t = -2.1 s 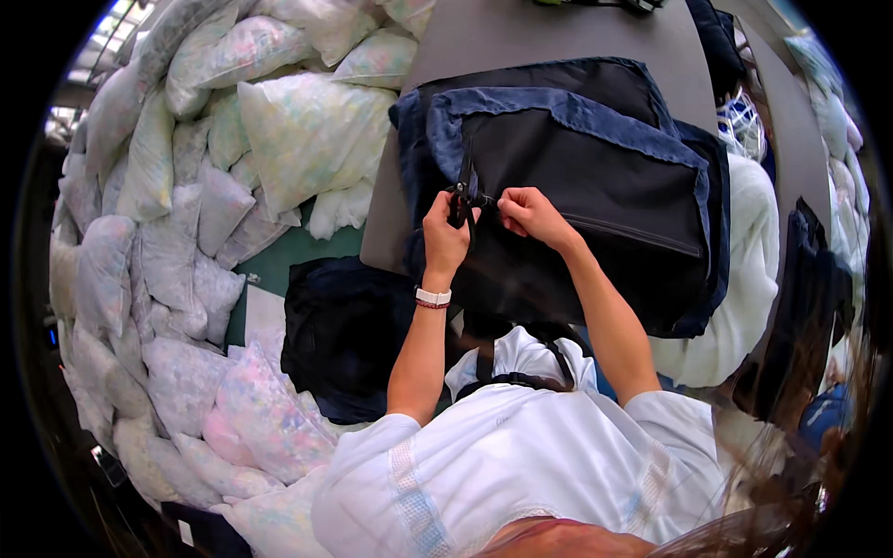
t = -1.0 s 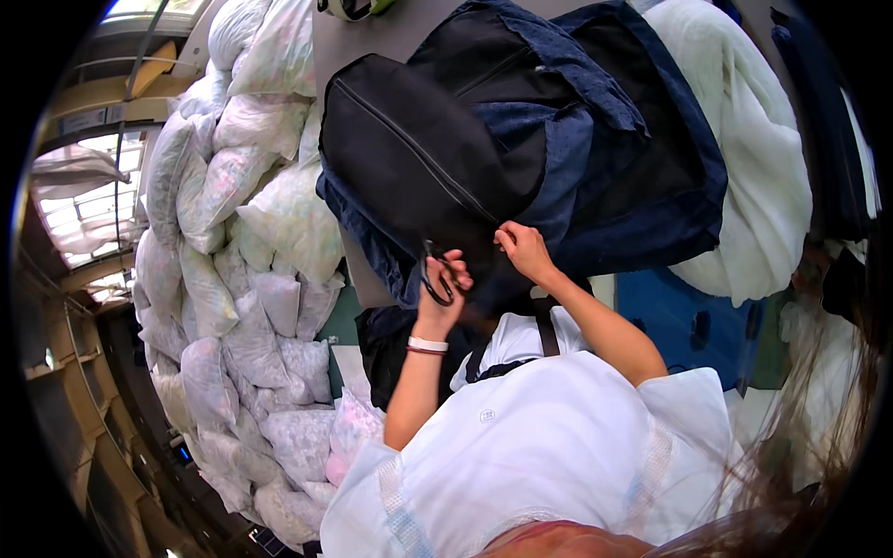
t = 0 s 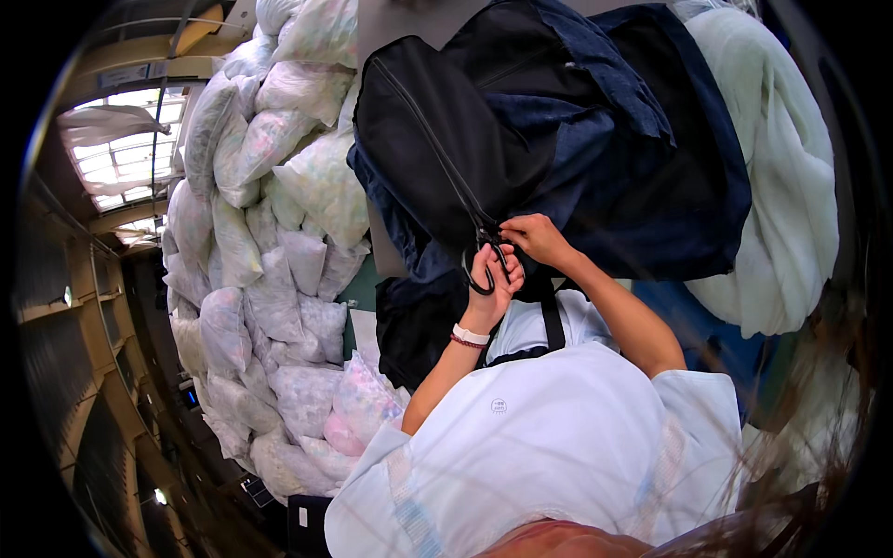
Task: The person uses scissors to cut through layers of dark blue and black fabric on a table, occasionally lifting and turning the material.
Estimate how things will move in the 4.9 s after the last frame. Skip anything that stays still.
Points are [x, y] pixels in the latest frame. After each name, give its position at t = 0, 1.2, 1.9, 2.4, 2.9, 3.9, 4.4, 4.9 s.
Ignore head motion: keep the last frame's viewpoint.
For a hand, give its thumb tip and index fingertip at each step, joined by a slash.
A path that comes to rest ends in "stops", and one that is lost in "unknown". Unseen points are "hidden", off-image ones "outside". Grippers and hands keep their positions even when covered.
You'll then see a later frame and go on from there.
black-handled scissors: [484, 251] [391, 114] [365, 98] [329, 67] [333, 113] [224, 106] [370, 304] [400, 286]
navy and black zippered cover: [467, 160] [430, 154] [427, 150] [432, 149] [442, 148] [408, 25] [535, 146] [553, 168]
left hand: [485, 241]/[511, 248] [398, 100]/[408, 113] [368, 88]/[379, 97] [336, 56]/[342, 65] [344, 105]/[349, 109] [237, 86]/[237, 80] [375, 284]/[379, 283] [411, 274]/[409, 274]
right hand: [508, 229]/[505, 223] [504, 235]/[506, 234] [500, 234]/[504, 232] [513, 261]/[516, 263] [555, 123]/[576, 126] [758, 68]/[745, 31] [743, 232]/[739, 219] [737, 201]/[729, 201]

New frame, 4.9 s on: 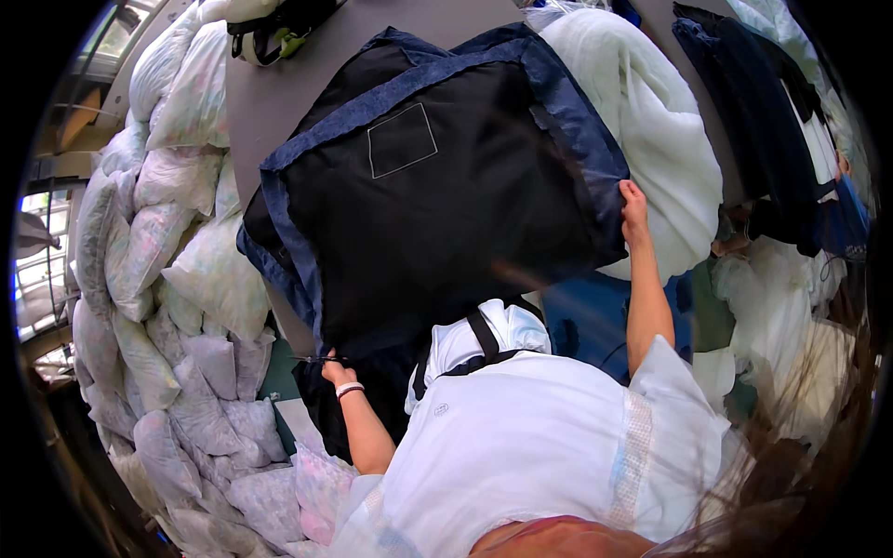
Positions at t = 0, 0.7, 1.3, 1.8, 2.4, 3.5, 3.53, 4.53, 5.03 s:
black-handled scissors: [326, 360] [337, 387] [292, 354] [274, 325] [282, 280] hidden hidden [227, 359] [97, 460]
navy and black zippered cover: [446, 202] [367, 239] [334, 261] [353, 265] [339, 273] [328, 139] [321, 143] [424, 211] [382, 257]
left hand: [333, 344]/[331, 345] [357, 383]/[348, 368] [303, 343]/[300, 345] [285, 320]/[277, 324] [304, 270]/[286, 270] unknown
right hand: [622, 178]/[615, 181] [318, 302]/[352, 304] [308, 301]/[313, 301] [416, 243]/[406, 236] [316, 310]/[312, 304] [300, 200]/[301, 185] [299, 203]/[300, 188] [483, 125]/[482, 111] [446, 124]/[442, 112]

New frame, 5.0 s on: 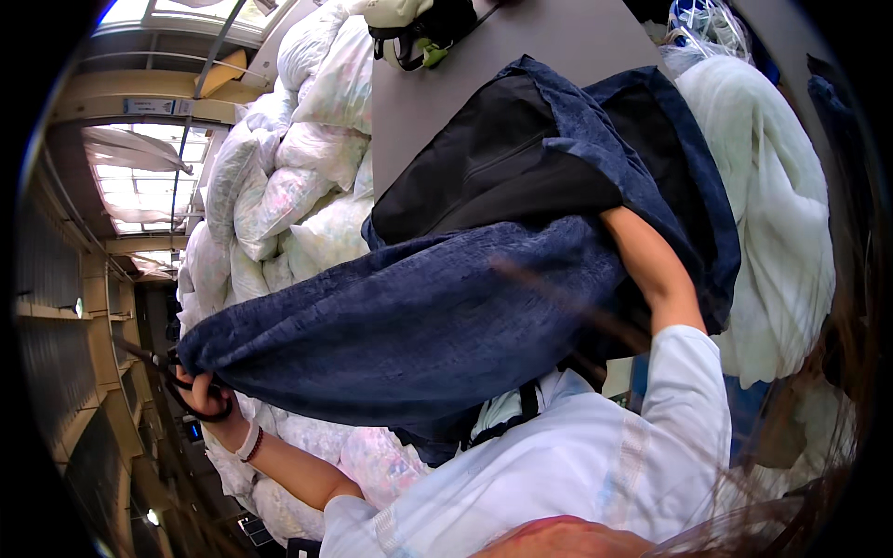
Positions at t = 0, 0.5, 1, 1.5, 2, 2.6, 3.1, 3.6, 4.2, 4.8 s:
black-handled scissors: [174, 371] [258, 325] [362, 289] [422, 350] [425, 337] [396, 375] [361, 372] [285, 407] [322, 530] hidden
navy and black zippered cover: [453, 300] [422, 280] [395, 292] [475, 268] [448, 286] [412, 326] [463, 317] [464, 324] [374, 392] [417, 419]
left hand: [214, 367]/[204, 355] [268, 312]/[266, 313] [375, 286]/[361, 293] [429, 345]/[428, 355] [439, 337]/[431, 344] [412, 375]/[407, 374] [384, 372]/[375, 353] [308, 390]/[304, 374] [317, 508]/[322, 511] [452, 460]/[458, 460]
right hand: [556, 175]/[556, 160] [659, 205]/[655, 196] [564, 223]/[570, 195] [441, 368]/[442, 362] [438, 380]/[441, 374] [432, 336]/[435, 336] [522, 336]/[528, 330] [630, 322]/[660, 323] [369, 447]/[358, 434] [456, 360]/[459, 350]

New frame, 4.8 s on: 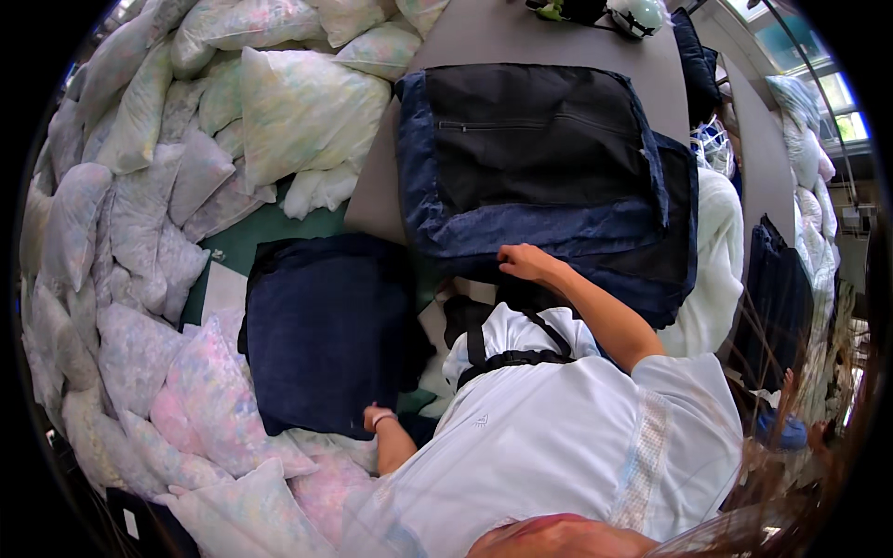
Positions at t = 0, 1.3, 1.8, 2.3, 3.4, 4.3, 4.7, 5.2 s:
black-handled scissors: hidden [418, 262] [452, 168] [461, 174] [654, 215] [637, 202] [451, 165] [451, 152]
navy and black zippered cover: [328, 342] [344, 290] stops
navy and black zippered cover: [530, 160] [553, 221] [554, 215] [561, 217] [542, 209] [548, 217] [547, 213] [554, 211]
left hand: [372, 405]/[377, 405] [423, 262]/[414, 259] [471, 178]/[461, 176] [487, 181]/[473, 179] [662, 227]/[651, 223] [627, 211]/[624, 200] [466, 173]/[456, 170] [453, 158]/[444, 152]
right hand: [501, 268]/[501, 259] [676, 290]/[686, 286] [502, 178]/[509, 171] [509, 185]/[507, 181] [687, 252]/[686, 255] [695, 231]/[690, 236] [640, 184]/[635, 194] [458, 162]/[447, 168]

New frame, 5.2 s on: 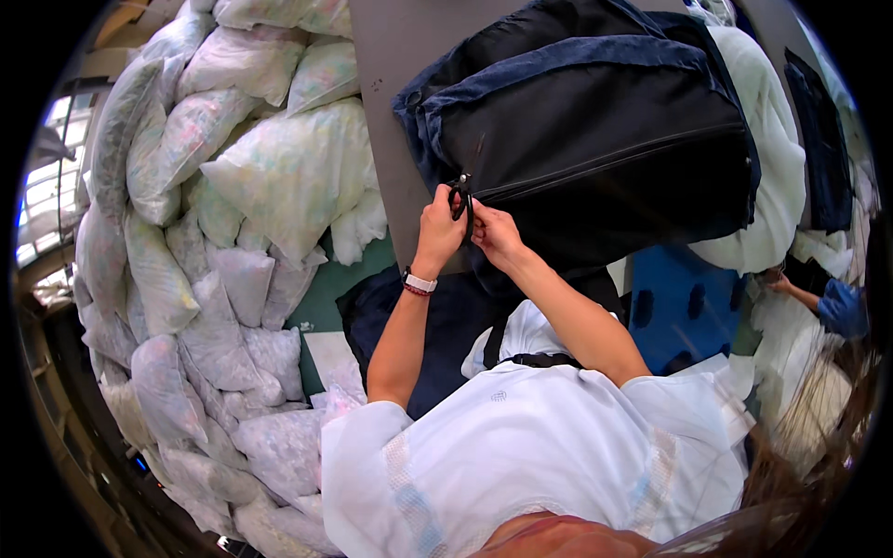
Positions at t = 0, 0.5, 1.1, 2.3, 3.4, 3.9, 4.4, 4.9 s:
black-handled scissors: [462, 195] [446, 226] [441, 220] [478, 200] [670, 138] [740, 134] [738, 134] [644, 103]
navy and black zippered cover: [593, 153] [600, 161] [605, 165] [629, 159] [622, 161] [614, 149] [609, 148] [643, 154]
left hand: [467, 201]/[454, 199] [458, 233]/[437, 238] [464, 212]/[435, 240] [478, 213]/[483, 213] [676, 150]/[666, 155] [740, 139]/[731, 140] [743, 142]/[731, 143] [647, 110]/[638, 107]
right hand: [475, 196]/[467, 209] [466, 201]/[457, 204] [464, 203]/[464, 210] [488, 213]/[484, 213] [479, 215]/[475, 213] [476, 219]/[473, 216] [471, 228]/[468, 224] [525, 215]/[518, 211]

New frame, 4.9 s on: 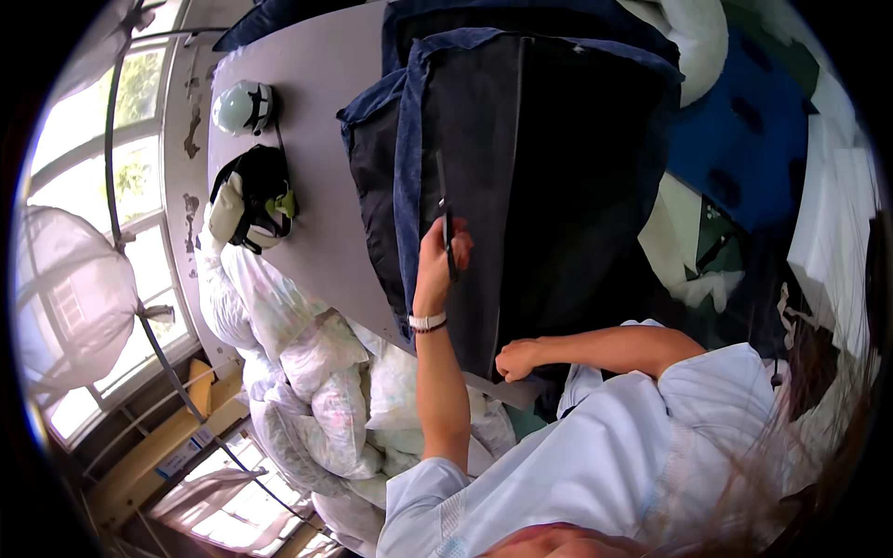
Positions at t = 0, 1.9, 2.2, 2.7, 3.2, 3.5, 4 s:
black-handled scissors: [448, 230] [545, 409] [544, 394] [524, 311] [484, 130] [487, 101] [465, 262]
navy and black zippered cover: [530, 181] [498, 189] [521, 194] [504, 180] [473, 172] [487, 186] [501, 190]
left hand: [455, 236]/[453, 233] [553, 393]/[543, 399] [550, 373]/[544, 380] [540, 293]/[535, 301] [514, 104]/[498, 118] [522, 98]/[505, 104] [484, 234]/[472, 241]
right hand: [509, 374]/[508, 369] [675, 44]/[662, 53] [648, 50]/[660, 44] [521, 39]/[525, 27] [532, 61]/[534, 62] [569, 85]/[572, 90] [575, 4]/[570, 5]

